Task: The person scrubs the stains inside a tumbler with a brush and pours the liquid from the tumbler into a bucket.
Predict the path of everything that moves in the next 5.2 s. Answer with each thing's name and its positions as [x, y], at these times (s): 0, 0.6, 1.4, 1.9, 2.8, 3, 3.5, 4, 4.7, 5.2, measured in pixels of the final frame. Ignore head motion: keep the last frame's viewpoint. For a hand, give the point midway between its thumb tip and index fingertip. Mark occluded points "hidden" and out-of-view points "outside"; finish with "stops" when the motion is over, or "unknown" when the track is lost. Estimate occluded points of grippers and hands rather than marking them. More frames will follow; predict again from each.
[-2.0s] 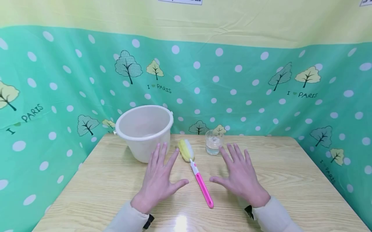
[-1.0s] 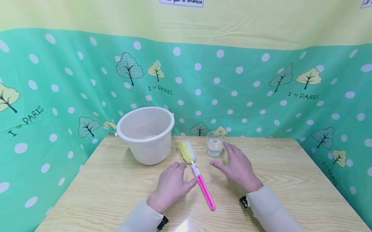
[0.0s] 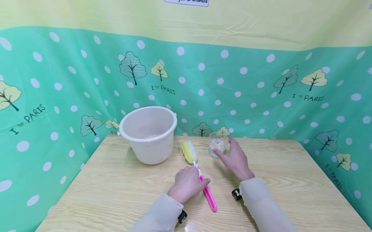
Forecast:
sponge brush with pink handle: [200, 174] [200, 174] [198, 173] [197, 173] [188, 173] [187, 172] [184, 169] [184, 169] [190, 170] [193, 169]
left hand: [202, 183] [203, 183] [200, 185] [199, 183] [188, 182] [187, 180] [184, 174] [185, 173] [190, 174] [194, 173]

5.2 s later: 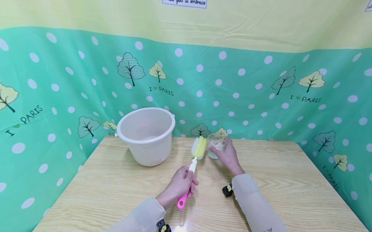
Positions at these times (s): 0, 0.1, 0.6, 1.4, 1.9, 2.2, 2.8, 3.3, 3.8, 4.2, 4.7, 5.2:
sponge brush with pink handle: [191, 170] [192, 170] [188, 162] [186, 155] [188, 153] [189, 153] [190, 151] [190, 147] [191, 141] [194, 136] [198, 130] [201, 127]
left hand: [192, 174] [192, 174] [186, 168] [184, 160] [185, 158] [187, 157] [187, 155] [185, 151] [184, 146] [188, 139] [193, 130] [198, 130]

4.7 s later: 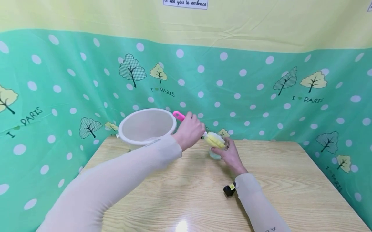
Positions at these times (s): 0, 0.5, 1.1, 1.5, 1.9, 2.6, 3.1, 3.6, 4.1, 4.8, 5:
sponge brush with pink handle: [199, 131] [202, 128] [209, 126] [212, 125] [215, 127] [214, 130] [213, 130] [217, 131] [223, 134] [227, 134] [226, 133]
left hand: [194, 131] [199, 130] [204, 126] [209, 125] [210, 124] [208, 127] [210, 129] [213, 132] [220, 135] [225, 131] [223, 130]

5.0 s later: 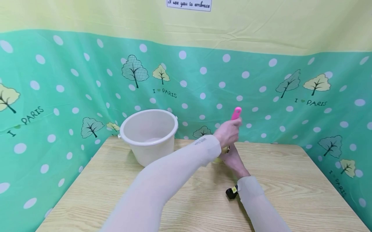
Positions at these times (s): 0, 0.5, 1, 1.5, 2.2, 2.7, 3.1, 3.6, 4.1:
sponge brush with pink handle: [228, 135] [224, 132] [219, 131] [224, 133] [224, 133] [221, 131] [218, 130] [217, 131] [224, 133]
left hand: [225, 131] [219, 131] [215, 130] [220, 134] [221, 132] [217, 130] [215, 130] [215, 132] [222, 136]

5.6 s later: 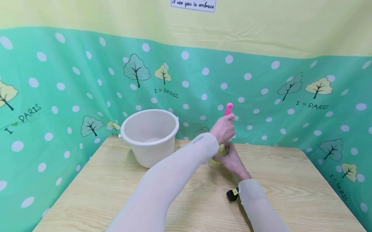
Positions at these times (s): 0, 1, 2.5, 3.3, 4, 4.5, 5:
left hand: [222, 131] [221, 136] [224, 134] [218, 132] [215, 135] [222, 139] [228, 137]

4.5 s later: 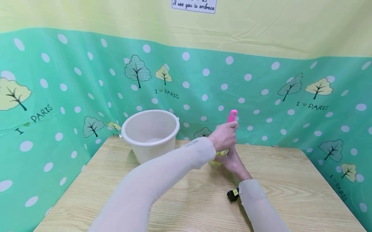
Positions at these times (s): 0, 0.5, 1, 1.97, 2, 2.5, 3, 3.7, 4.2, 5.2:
sponge brush with pink handle: [226, 137] [230, 137] [229, 136] [219, 132] [219, 132] [216, 132] [218, 133] [224, 135] [227, 136] [220, 133]
left hand: [222, 140] [229, 137] [227, 134] [216, 131] [216, 131] [215, 133] [217, 137] [224, 135] [226, 133] [217, 130]

